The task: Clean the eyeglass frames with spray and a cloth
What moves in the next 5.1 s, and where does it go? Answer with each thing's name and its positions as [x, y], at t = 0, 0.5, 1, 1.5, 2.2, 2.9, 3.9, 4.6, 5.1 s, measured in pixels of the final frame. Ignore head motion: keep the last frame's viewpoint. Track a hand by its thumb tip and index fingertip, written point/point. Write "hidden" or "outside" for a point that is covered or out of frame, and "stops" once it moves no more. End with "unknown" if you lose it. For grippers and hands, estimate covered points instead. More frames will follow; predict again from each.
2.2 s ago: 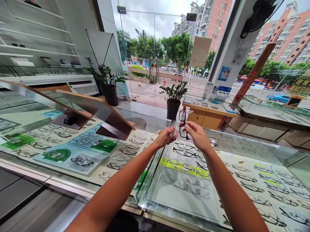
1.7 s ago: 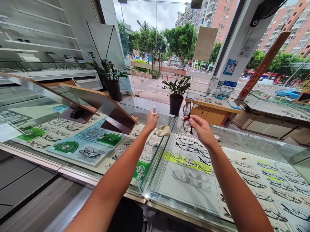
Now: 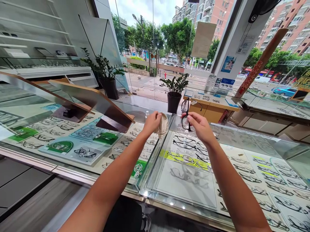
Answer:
black-framed eyeglasses: [186, 114] [186, 114] [186, 115] [186, 114] [188, 115] [184, 117] [192, 113] [193, 112] [194, 112]
beige cleaning cloth: [163, 125] [156, 134] [154, 136] [154, 137] [163, 124] [168, 126] [192, 107] [203, 99] [209, 100]
left hand: [161, 114]/[160, 119] [162, 122]/[158, 122] [161, 130]/[154, 129] [158, 134]/[156, 131] [163, 112]/[160, 115] [164, 109]/[164, 114] [184, 96]/[176, 102] [191, 97]/[190, 104] [196, 102]/[195, 94]
right hand: [187, 116]/[182, 116] [187, 116]/[181, 116] [187, 116]/[181, 116] [187, 116]/[182, 117] [187, 116]/[182, 117] [185, 117]/[180, 118] [192, 114]/[185, 116] [194, 112]/[188, 114] [196, 111]/[190, 114]

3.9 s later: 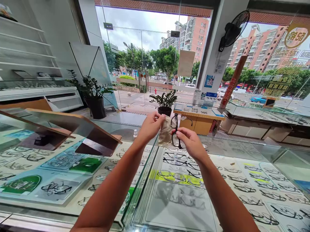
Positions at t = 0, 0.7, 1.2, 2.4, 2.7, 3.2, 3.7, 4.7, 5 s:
black-framed eyeglasses: [176, 131] [177, 129] [178, 129] [178, 129] [179, 130] [179, 133] [180, 135] [182, 134] [184, 135]
beige cleaning cloth: [166, 131] [172, 127] [175, 127] [175, 125] [180, 122] [179, 126] [178, 126] [179, 127] [181, 128]
left hand: [168, 115]/[161, 120] [173, 116]/[174, 122] [178, 121]/[177, 112] [179, 119]/[176, 123] [179, 124]/[178, 122] [178, 119]/[178, 124] [180, 123]/[178, 124] [179, 120]/[179, 125] [183, 130]/[182, 124]
right hand: [175, 132]/[170, 134] [177, 130]/[173, 132] [178, 129]/[174, 132] [179, 130]/[174, 133] [180, 130]/[175, 133] [178, 132]/[176, 137] [180, 133]/[176, 137] [181, 134]/[178, 140] [184, 134]/[180, 139]

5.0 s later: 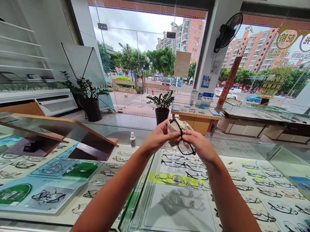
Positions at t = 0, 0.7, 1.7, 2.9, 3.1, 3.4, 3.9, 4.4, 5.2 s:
black-framed eyeglasses: [182, 137] [185, 136] [184, 135] [192, 124] [192, 123] [185, 124] [186, 125] stops
beige cleaning cloth: [178, 130] [181, 128] [177, 129] [179, 131] [187, 141] [184, 143] [180, 142] [181, 141] [182, 146]
left hand: [180, 132]/[179, 126] [180, 122]/[181, 128] [179, 127]/[180, 127] [177, 121]/[182, 125] [185, 130]/[188, 135] [188, 133]/[189, 130] [188, 131]/[188, 127] [185, 128]/[188, 128] [184, 129]/[188, 137]
right hand: [181, 135]/[178, 141] [185, 135]/[180, 141] [183, 134]/[179, 140] [196, 124]/[191, 127] [194, 123]/[188, 124] [188, 126]/[181, 127] [187, 126]/[182, 126] stops

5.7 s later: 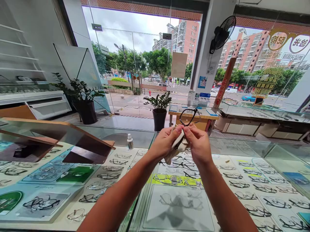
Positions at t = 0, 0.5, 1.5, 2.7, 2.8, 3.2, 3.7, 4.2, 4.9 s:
black-framed eyeglasses: [186, 126] [199, 122] [179, 125] [183, 122] [183, 122] [181, 123] [179, 125] [179, 125] [175, 130]
beige cleaning cloth: [177, 145] [172, 140] [174, 148] [177, 146] [178, 147] [178, 150] [177, 150] [177, 147] [168, 134]
left hand: [182, 128]/[183, 136] [172, 121]/[174, 133] [178, 136]/[179, 138] [182, 133]/[179, 137] [182, 132]/[177, 141] [182, 137]/[179, 138] [182, 130]/[181, 132] [182, 134]/[181, 132] [169, 121]/[175, 121]
right hand: [184, 128]/[179, 126] [198, 127]/[193, 124] [189, 130]/[188, 128] [184, 122]/[184, 126] [184, 122]/[183, 126] [181, 123]/[182, 127] [180, 125]/[181, 128] [180, 124]/[181, 127] [176, 129]/[176, 132]

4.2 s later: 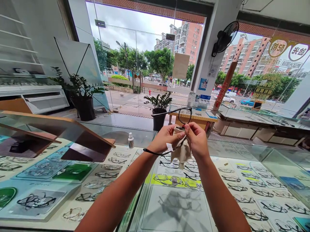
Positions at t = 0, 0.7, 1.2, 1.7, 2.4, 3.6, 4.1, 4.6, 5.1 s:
black-framed eyeglasses: [184, 126] [179, 131] [177, 136] [178, 136] [182, 136] [185, 132] [189, 129] [189, 129] [183, 132]
beige cleaning cloth: [181, 148] [172, 134] [171, 137] [173, 139] [176, 138] [170, 132] [150, 145] [151, 144] [159, 142]
left hand: [187, 135]/[184, 133] [174, 122]/[179, 122] [178, 133]/[179, 129] [179, 124]/[179, 129] [180, 130]/[181, 125] [169, 116]/[168, 119] [157, 132]/[157, 132] [157, 133]/[155, 133] unknown
right hand: [185, 125]/[185, 128] [181, 129]/[180, 133] [176, 136]/[177, 139] [179, 134]/[179, 138] [183, 132]/[185, 138] [187, 128]/[186, 133] [193, 125]/[188, 130] [192, 126]/[189, 130] [187, 127]/[183, 132]

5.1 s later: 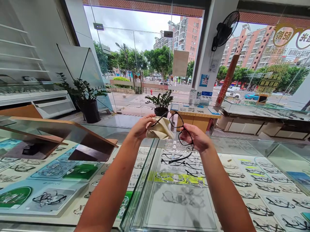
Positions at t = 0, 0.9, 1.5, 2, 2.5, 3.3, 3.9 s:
black-framed eyeglasses: [181, 130] [191, 119] [198, 116] [191, 119] [180, 126] [174, 132] [171, 135]
beige cleaning cloth: [158, 141] [175, 136] [184, 128] [174, 141] [167, 123] [166, 136] [170, 131]
right hand: [184, 125]/[181, 129] [194, 116]/[190, 120] [201, 112]/[199, 116] [193, 115]/[191, 119] [182, 123]/[181, 127] [175, 128]/[175, 134] [172, 130]/[171, 130]

